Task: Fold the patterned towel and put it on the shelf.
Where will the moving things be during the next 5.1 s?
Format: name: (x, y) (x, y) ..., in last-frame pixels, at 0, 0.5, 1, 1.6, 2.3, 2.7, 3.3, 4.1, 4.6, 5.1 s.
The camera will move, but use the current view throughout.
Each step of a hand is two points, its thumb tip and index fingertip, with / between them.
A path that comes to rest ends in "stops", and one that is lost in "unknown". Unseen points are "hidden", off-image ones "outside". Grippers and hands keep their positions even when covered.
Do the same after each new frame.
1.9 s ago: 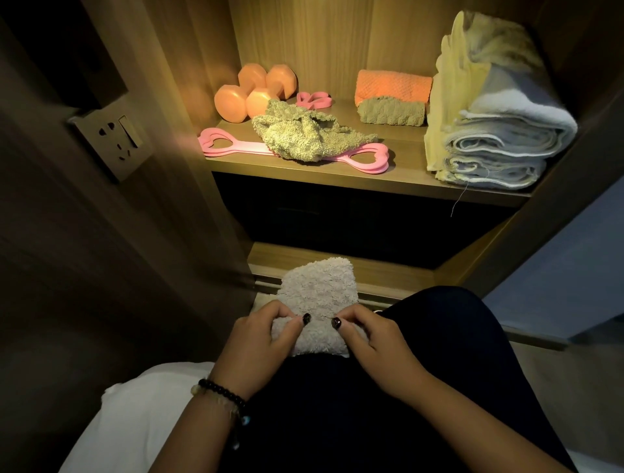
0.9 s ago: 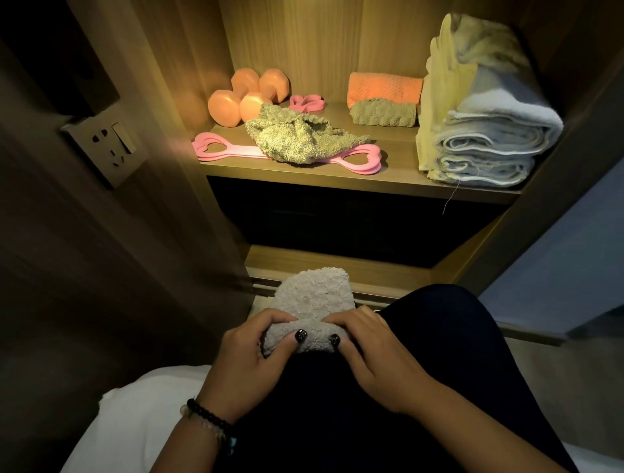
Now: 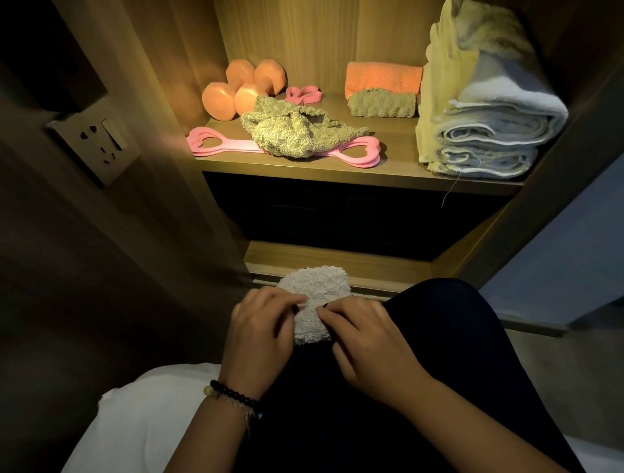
gray fluffy towel: (312, 304) (313, 310) (319, 322) (308, 314) (286, 299) (325, 238) (383, 99) (377, 110) (374, 112) (382, 109)
gray fluffy towel: (295, 131) (295, 131) (295, 131) (295, 131) (295, 131) (295, 131) (295, 131) (295, 131) (308, 131) (296, 74)
left hand: (291, 318)/(304, 304) (299, 338)/(306, 310) (305, 307)/(289, 321) (304, 323)/(302, 295) (292, 310)/(283, 272) (325, 237)/(310, 219) (375, 108)/(366, 88) (365, 108)/(352, 110) (304, 126)/(303, 110) (265, 19)/(272, 8)
right hand: (341, 344)/(323, 314) (337, 334)/(320, 309) (336, 311)/(339, 314) (324, 326)/(316, 292) (323, 319)/(311, 288) (365, 239)/(348, 219) (408, 114)/(402, 101) (394, 113)/(384, 106) (393, 113)/(381, 105) (343, 64)/(345, 25)

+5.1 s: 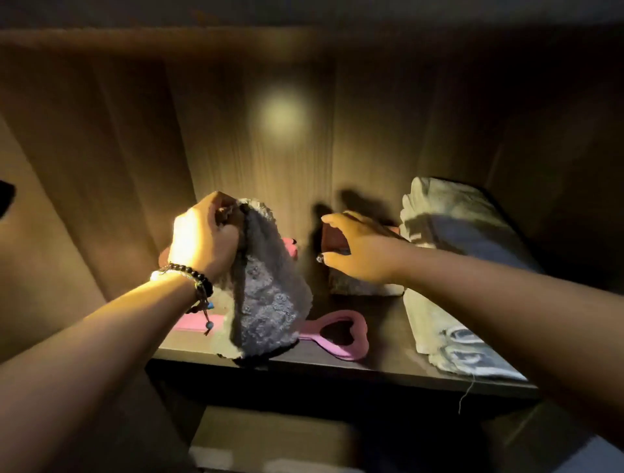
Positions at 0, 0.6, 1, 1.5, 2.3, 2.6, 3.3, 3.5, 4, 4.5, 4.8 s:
left hand: (231, 212)/(240, 203) (182, 204)/(178, 171) (122, 330)/(108, 333) (100, 372)/(71, 358) (243, 471)/(233, 401) outside unknown
right hand: (320, 254)/(321, 213) (229, 268)/(212, 248) unknown

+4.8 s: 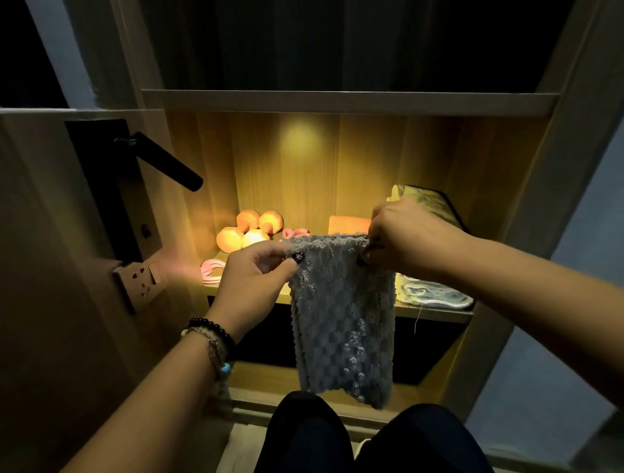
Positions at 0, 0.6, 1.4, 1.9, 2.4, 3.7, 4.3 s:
gray fluffy towel: (343, 317) (300, 311) (307, 388) (305, 434) (302, 438) (304, 433) (303, 431)
left hand: (293, 263)/(304, 256) (270, 260)/(268, 257) (271, 379)/(271, 379) (265, 451)/(264, 438) outside/(272, 448) (290, 457)/(279, 459) outside/(297, 450)
right hand: (358, 251)/(368, 246) (337, 257)/(339, 260) (347, 373)/(337, 370) (343, 437)/(337, 435) (329, 456)/(332, 436) (327, 452)/(329, 448) outside/(313, 440)

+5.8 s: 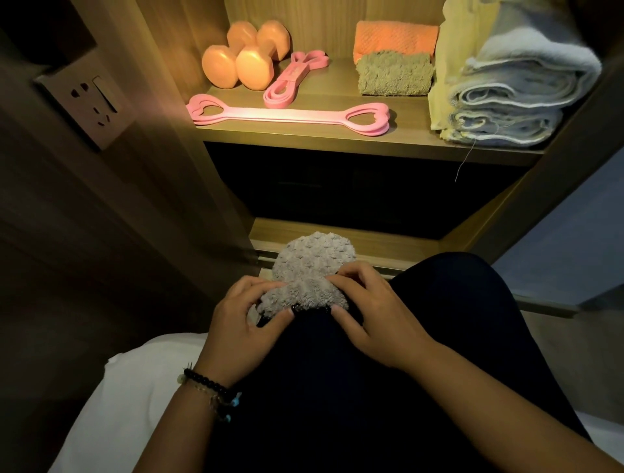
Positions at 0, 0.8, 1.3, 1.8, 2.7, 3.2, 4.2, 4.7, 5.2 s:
gray fluffy towel: (310, 276) (315, 274) (318, 283) (320, 281) (377, 127) (389, 62) (395, 49) (390, 46) (390, 41)
left hand: (292, 311)/(293, 288) (282, 271)/(291, 263) (302, 276)/(290, 277) (295, 249)/(273, 272) (360, 115)/(344, 114) (372, 52)/(363, 61) (378, 50)/(382, 34) (381, 54)/(375, 43) (383, 54)/(385, 44)
right hand: (331, 305)/(327, 276) (350, 290)/(337, 272) (342, 285)/(335, 273) (344, 258)/(359, 278) (413, 109)/(406, 98) (420, 62)/(414, 54) (416, 48)/(413, 45) (412, 50)/(413, 55) (414, 61)/(410, 41)

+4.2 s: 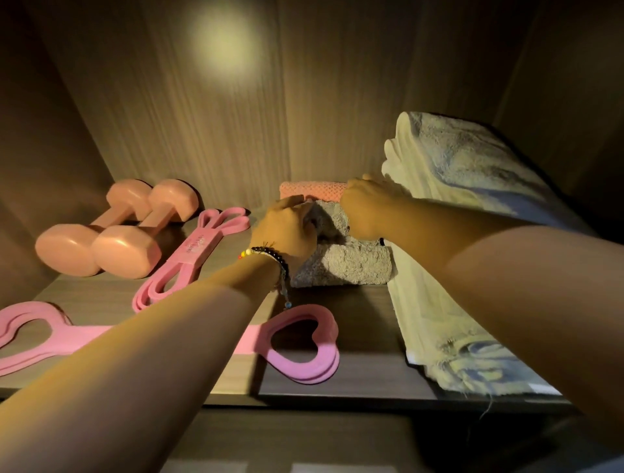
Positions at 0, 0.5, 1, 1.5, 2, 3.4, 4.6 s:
gray fluffy towel: (341, 265) (341, 265) (341, 265) (333, 262) (339, 259) (342, 296) (336, 258)
gray fluffy towel: (331, 219) (325, 216) (323, 212) (315, 215) (314, 215) (329, 213) (329, 213)
left hand: (309, 222)/(312, 200) (313, 228)/(305, 209) (314, 241)/(317, 221) (296, 242)/(313, 230) (303, 270)/(322, 249) (286, 312)/(291, 269) (301, 257)/(292, 251)
right hand: (359, 221)/(354, 218) (354, 224)/(356, 230) (358, 232)/(350, 206) (351, 215)/(311, 188) (353, 215)/(313, 189) (400, 341)/(386, 326) (342, 279)/(329, 241)

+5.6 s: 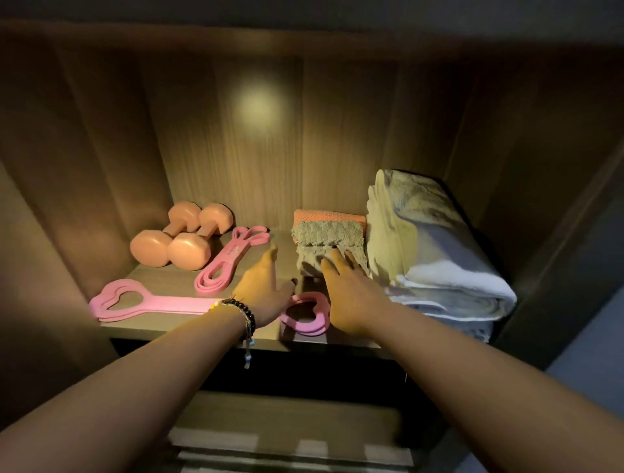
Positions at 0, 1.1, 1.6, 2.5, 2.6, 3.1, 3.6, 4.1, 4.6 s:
left hand: (292, 281)/(276, 243) outside/(461, 349) outside outside outside outside outside outside outside
right hand: (329, 304)/(323, 253) outside/(593, 390) outside outside outside outside outside outside outside

